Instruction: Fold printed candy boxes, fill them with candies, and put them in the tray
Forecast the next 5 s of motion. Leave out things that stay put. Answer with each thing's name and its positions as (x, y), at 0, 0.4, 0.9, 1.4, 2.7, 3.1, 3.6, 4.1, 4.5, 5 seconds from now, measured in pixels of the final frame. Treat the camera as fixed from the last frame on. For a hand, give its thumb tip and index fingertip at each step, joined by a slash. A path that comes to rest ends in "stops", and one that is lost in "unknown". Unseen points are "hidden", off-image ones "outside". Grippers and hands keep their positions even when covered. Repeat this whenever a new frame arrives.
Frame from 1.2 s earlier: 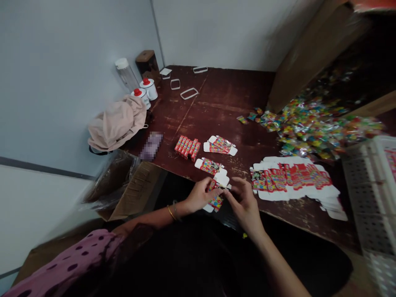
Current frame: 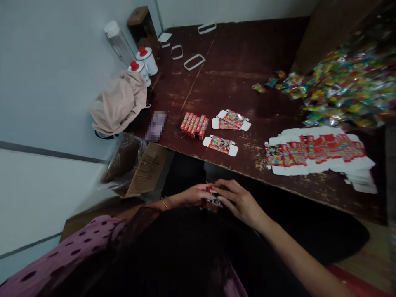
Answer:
red printed candy box: (213, 199) (220, 169) (240, 144) (234, 158) (221, 160) (214, 142) (206, 128) stops
red printed candy box: (220, 145) (220, 145) (220, 145) (220, 145) (220, 145) (220, 145) (228, 146) (222, 171) (228, 179) (228, 184)
small wrapped candy: hidden hidden (315, 99) (243, 145) hidden hidden hidden hidden hidden hidden
left hand: (218, 198)/(224, 189) (216, 174)/(216, 163) (245, 152)/(245, 143) (240, 163)/(243, 157) (228, 157)/(233, 153) (214, 147)/(215, 135) (206, 152)/(207, 156) (231, 177)/(232, 174) (235, 188)/(233, 186) (227, 181)/(226, 168)
right hand: (220, 196)/(211, 188) (229, 171)/(224, 167) (310, 101)/(310, 102) (243, 145)/(239, 135) (231, 148)/(223, 146) (212, 138)/(212, 132) (219, 166)/(218, 150) (235, 174)/(230, 163) (229, 177)/(228, 176) (239, 174)/(237, 177)

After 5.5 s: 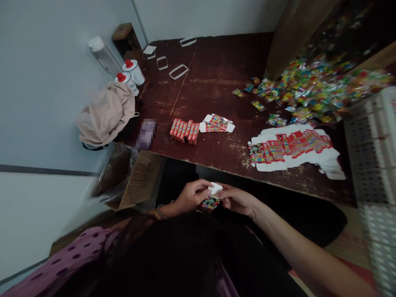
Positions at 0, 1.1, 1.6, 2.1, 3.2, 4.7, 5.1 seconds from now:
red printed candy box: (212, 199) (206, 174) (217, 153) (216, 164) (206, 163) (198, 135) (198, 135)
red printed candy box: (219, 122) (219, 122) (219, 122) (219, 122) (219, 122) (244, 125) (218, 160)
left hand: (211, 191)/(212, 184) (204, 173)/(203, 162) (220, 156)/(221, 149) (215, 150)/(224, 161) (213, 161)/(217, 158) (222, 154)/(222, 142) (228, 167)/(228, 168)
right hand: (215, 194)/(212, 188) (213, 174)/(208, 171) (242, 133)/(242, 132) (236, 159)/(236, 154) (212, 161)/(208, 152) (251, 123)/(251, 126) (227, 154)/(223, 145)

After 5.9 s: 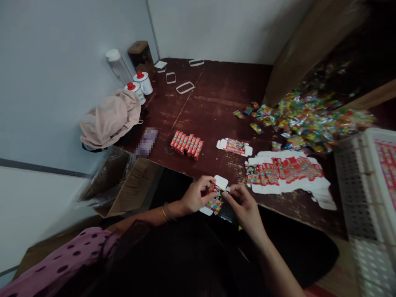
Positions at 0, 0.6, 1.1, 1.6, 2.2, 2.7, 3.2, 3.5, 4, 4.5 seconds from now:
red printed candy box: (215, 197) (209, 217) (205, 217) (208, 197) (209, 173) (211, 177) (207, 180) (203, 181) (202, 170) (203, 149)
small wrapped candy: (256, 128) (256, 128) (256, 128) (256, 128) (243, 131) (218, 165) hidden hidden hidden hidden
left hand: (219, 195)/(216, 182) (210, 205)/(212, 198) (208, 219)/(214, 211) (204, 207)/(208, 193) (217, 182)/(217, 175) (218, 185)/(219, 177) (210, 170)/(215, 177) (209, 173)/(213, 177) (208, 175)/(210, 168) (202, 183)/(203, 174)
right hand: (225, 192)/(230, 193) (213, 206)/(208, 207) (211, 207)/(204, 206) (218, 190)/(213, 185) (243, 138)/(242, 138) (222, 170)/(218, 169) (217, 174)/(216, 169) (211, 175)/(205, 174) (205, 171)/(204, 162) (232, 147)/(229, 141)

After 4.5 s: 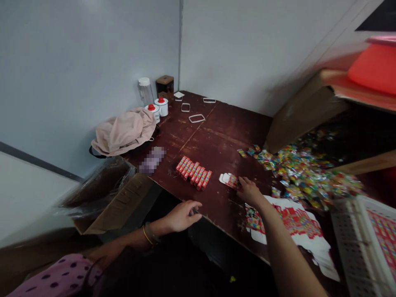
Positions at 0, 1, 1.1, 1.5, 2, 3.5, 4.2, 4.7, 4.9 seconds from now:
red printed candy box: (233, 181) (212, 229) (214, 236) (212, 235) (201, 260) (218, 227) (220, 208) (217, 217) (217, 222)
small wrapped candy: hidden (243, 154) (243, 154) (243, 154) (243, 154) (243, 154) (229, 201) hidden hidden
left hand: (201, 216)/(203, 205) (223, 241)/(223, 231) (223, 246)/(221, 239) (217, 231)/(213, 214) (202, 253)/(204, 245) (221, 243)/(222, 234) (221, 218)/(222, 209) (219, 205)/(222, 218) (220, 215)/(222, 220)
right hand: (234, 183)/(231, 176) (215, 223)/(214, 225) (215, 225)/(216, 229) (222, 228)/(227, 226) (208, 244)/(204, 242) (244, 171)/(240, 168) (234, 201)/(232, 201) (232, 212)/(229, 204) (221, 219)/(216, 211)

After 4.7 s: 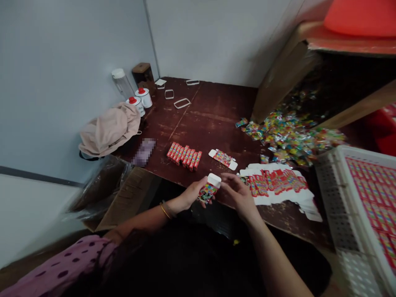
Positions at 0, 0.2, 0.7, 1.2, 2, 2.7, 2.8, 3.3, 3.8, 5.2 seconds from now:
red printed candy box: (209, 191) (208, 194) (204, 192) (202, 183) (201, 163) stops
red printed candy box: (223, 158) (223, 158) (223, 158) (223, 158) (225, 152) (217, 193) (216, 192) (214, 204) (206, 210) (196, 230)
left hand: (209, 180)/(215, 191) (212, 189)/(216, 193) (208, 197)/(214, 188) (203, 194)/(206, 178) (208, 185)/(216, 191) (216, 197)/(220, 194) (216, 193)/(221, 189) (231, 214)/(226, 215) (211, 208)/(207, 194) (198, 230)/(203, 224)
right hand: (221, 183)/(219, 178) (212, 191)/(208, 186) (207, 185)/(203, 183) (202, 185)/(202, 174) (228, 163)/(221, 158) (218, 194)/(220, 190) (221, 192)/(221, 189) (224, 205)/(220, 204) (214, 205)/(218, 203) (197, 235)/(194, 217)

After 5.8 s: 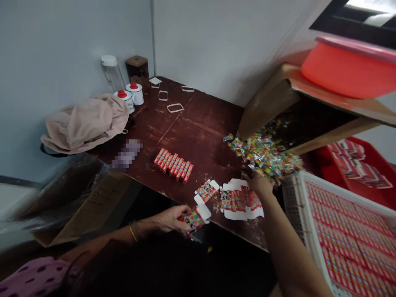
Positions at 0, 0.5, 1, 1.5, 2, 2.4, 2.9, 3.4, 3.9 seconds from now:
red printed candy box: (196, 219) (192, 209) (188, 232) (182, 236) (183, 242) (177, 241) (192, 189) (202, 182) (196, 179)
small wrapped candy: (247, 172) (218, 187) (200, 226) hidden hidden hidden hidden hidden hidden
left hand: (193, 230)/(193, 218) (197, 222)/(199, 209) (192, 247)/(194, 234) (187, 242)/(190, 238) (185, 238)/(187, 242) (186, 234)/(189, 236) (179, 213)/(180, 197) (184, 221)/(187, 216) (158, 163)/(160, 157)
right hand: (244, 171)/(246, 174) (222, 186)/(220, 185) (197, 229)/(198, 225) (190, 236)/(186, 232) (184, 241)/(183, 228) (188, 230)/(184, 223) (197, 186)/(194, 180) (195, 203)/(199, 191) (195, 184)/(194, 173)

